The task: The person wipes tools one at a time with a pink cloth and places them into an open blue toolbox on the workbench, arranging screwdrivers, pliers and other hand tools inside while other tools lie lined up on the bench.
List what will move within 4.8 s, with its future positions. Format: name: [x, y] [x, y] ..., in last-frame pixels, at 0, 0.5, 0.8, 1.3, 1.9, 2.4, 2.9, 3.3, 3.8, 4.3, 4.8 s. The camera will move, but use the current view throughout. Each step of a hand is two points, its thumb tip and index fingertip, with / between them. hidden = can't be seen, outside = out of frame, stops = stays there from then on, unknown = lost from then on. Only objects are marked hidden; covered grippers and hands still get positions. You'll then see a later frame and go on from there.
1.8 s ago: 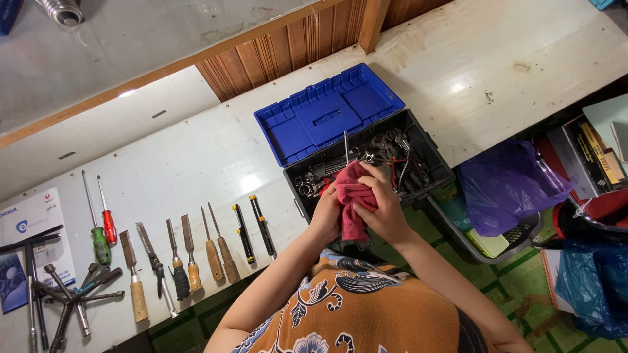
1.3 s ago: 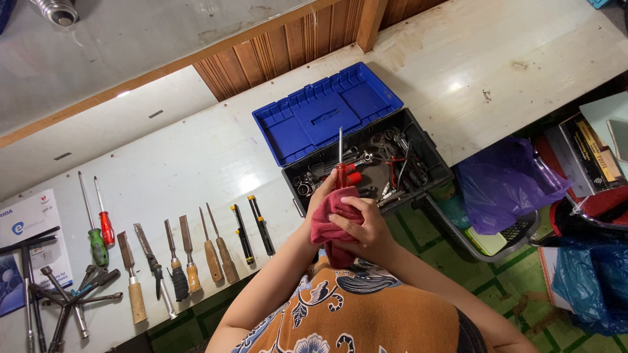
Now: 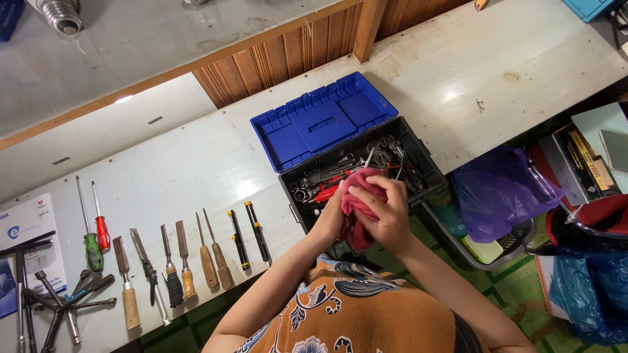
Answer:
pink cloth: [361, 196] [356, 197] [358, 214] [357, 239] [359, 235] [375, 212] [394, 199] [375, 216] [400, 180] [363, 188] [363, 200]
screwdriver with translucent red handle: [359, 184] [350, 188] [345, 207] [343, 212] [347, 212] [343, 204] [352, 184] [350, 209] [334, 192] [347, 180] [347, 207]
left hand: [341, 182]/[362, 197] [343, 198]/[340, 212] [342, 217]/[339, 220] [344, 225]/[330, 214] [345, 223]/[338, 210] [343, 216]/[335, 205] [354, 195]/[350, 187] [365, 222]/[361, 208] [331, 194]/[338, 194] [339, 181]/[350, 193] [358, 199]/[351, 210]
right hand: [354, 209]/[354, 188] [349, 207]/[351, 179] [350, 215]/[356, 203] [341, 227]/[353, 214] [349, 225]/[357, 211] [371, 205]/[381, 195] [407, 184]/[388, 168] [417, 166]/[398, 193] [461, 151]/[437, 157] [366, 202]/[368, 181] [389, 192]/[369, 187]

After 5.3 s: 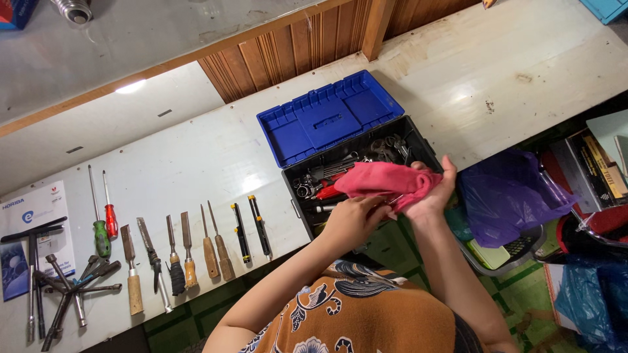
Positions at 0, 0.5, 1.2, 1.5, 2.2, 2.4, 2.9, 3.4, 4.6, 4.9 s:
pink cloth: [388, 183] [388, 189] [359, 208] [346, 208] [366, 201] [366, 202] [362, 200] [359, 183] [393, 176] [393, 176]
screwdriver with translucent red handle: [378, 204] [354, 175] [355, 168] [338, 164] [376, 174] [369, 173] [355, 185] [297, 208] [125, 210] [129, 194]
left hand: [388, 211]/[381, 203] [350, 180]/[360, 175] [353, 173]/[362, 155] [335, 164]/[349, 149] [359, 177]/[375, 163] [362, 176]/[372, 161] [349, 184]/[358, 176] [292, 205]/[301, 196] [135, 328]/[137, 314] [126, 345]/[128, 332]
right hand: [450, 157]/[421, 166] [421, 184]/[402, 162] [361, 195]/[369, 161] [351, 212]/[353, 178] [375, 185]/[376, 169] [377, 183]/[375, 168] [368, 183]/[367, 179] [337, 188]/[336, 173] [136, 227]/[147, 222] [140, 212]/[153, 207]

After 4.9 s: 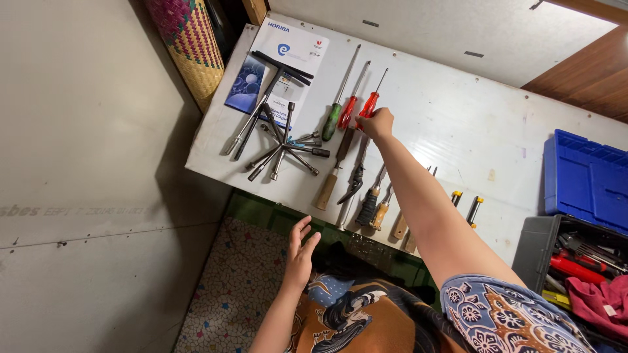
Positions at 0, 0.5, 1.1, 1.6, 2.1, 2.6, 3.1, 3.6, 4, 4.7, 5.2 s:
pink cloth: [601, 302] [601, 302] [601, 302] [601, 302] [570, 302] [594, 316] outside outside outside outside outside
screwdriver with translucent red handle: [373, 98] [367, 96] [371, 111] stops
red tool with thin needle tip: [574, 269] [574, 269] [574, 269] [574, 269] [574, 269] [574, 269] [572, 276] [569, 284] [568, 289] [594, 276] outside
left hand: [317, 234]/[310, 218] [311, 235]/[304, 221] [349, 229]/[343, 211] [449, 253]/[443, 230] [550, 312]/[542, 285] outside outside outside [566, 302]/[583, 295] [607, 291]/[627, 274] outside
right hand: [357, 118]/[368, 123] [352, 116]/[366, 115] [376, 165]/[387, 154] [515, 260]/[525, 253] [576, 335]/outside outside outside outside outside outside outside

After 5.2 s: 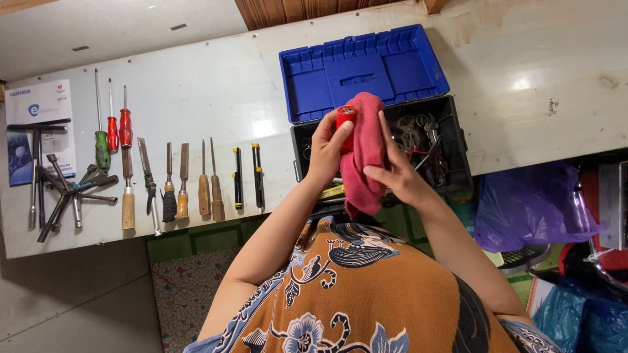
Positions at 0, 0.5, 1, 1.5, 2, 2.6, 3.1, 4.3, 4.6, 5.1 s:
pink cloth: [364, 152] [368, 146] [377, 144] [365, 151] [386, 137] [388, 150] [383, 152] [373, 170] [372, 167] [398, 145]
red tool with thin needle tip: [345, 129] [344, 127] [342, 125] [340, 123] [361, 128] hidden hidden hidden hidden [364, 145]
left hand: [349, 123]/[351, 110] [340, 138]/[363, 123] [346, 137]/[376, 134] [348, 140]/[350, 121] [360, 150]/[364, 124] [360, 154]/[369, 135] [354, 150]/[371, 141] [338, 149]/[366, 148] [337, 143]/[361, 137] [356, 153]/[370, 131]
right hand: [368, 170]/[380, 113] [360, 128]/[372, 92] [363, 155]/[378, 125] [359, 174]/[361, 149] [374, 140]/[383, 110] [366, 156]/[382, 123] [362, 169]/[373, 137] [351, 178]/[356, 150] [359, 177]/[364, 150] [389, 150]/[394, 134]

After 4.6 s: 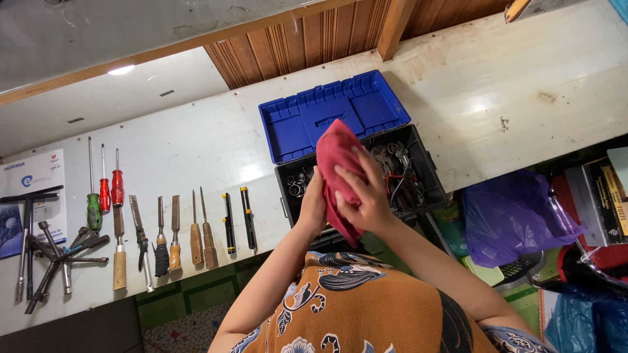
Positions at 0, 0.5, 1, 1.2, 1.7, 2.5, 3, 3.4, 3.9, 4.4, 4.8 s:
pink cloth: [339, 175] [359, 155] [357, 172] [365, 160] [358, 209] [378, 205] [372, 203] [329, 201] [326, 187] [339, 191] [324, 209]
red tool with thin needle tip: hidden [339, 166] [339, 203] [342, 190] [355, 178] [357, 198] [348, 178] [315, 164] [319, 156] [322, 160] [324, 163]
left hand: [315, 168]/[336, 160] [332, 173]/[342, 153] [338, 180]/[351, 175] [336, 173]/[351, 183] [350, 187]/[344, 170] [347, 201]/[358, 185] [329, 172]/[337, 168] [308, 167]/[325, 162] [315, 163]/[331, 155] [321, 174]/[344, 175] [313, 170]/[331, 169]
right hand: [337, 193]/[337, 167] [359, 166]/[360, 150] [335, 205]/[331, 188] [350, 178]/[353, 157] [383, 156]/[347, 167] [373, 189]/[347, 167] [366, 189]/[357, 156] [333, 225]/[321, 198] [325, 208]/[321, 182] [334, 177]/[339, 153] [323, 218]/[322, 197]

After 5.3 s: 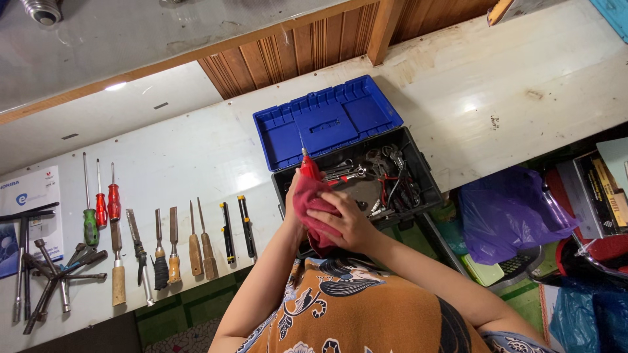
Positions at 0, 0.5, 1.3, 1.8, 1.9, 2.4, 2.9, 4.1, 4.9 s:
pink cloth: [316, 209] [322, 211] [389, 177] [364, 198] [375, 186] [372, 209] [372, 221] [359, 215] [368, 202]
red tool with thin needle tip: [310, 172] [320, 169] [332, 199] [330, 213] [333, 209] [328, 203] [332, 209] [318, 202] [308, 199]
left hand: [294, 168]/[320, 172] [310, 170]/[330, 169] [329, 180]/[344, 186] [342, 197]/[344, 194] [338, 195]/[338, 195] [341, 214]/[336, 204] [338, 219]/[336, 206] [331, 213]/[326, 200] [317, 206]/[312, 196]
right hand: [318, 229]/[309, 211] [323, 224]/[317, 207] [386, 157]/[371, 164] [366, 181]/[365, 164] [381, 166]/[381, 153] [352, 219]/[336, 187] [363, 217]/[351, 195] [346, 220]/[334, 190] [367, 199]/[360, 177]

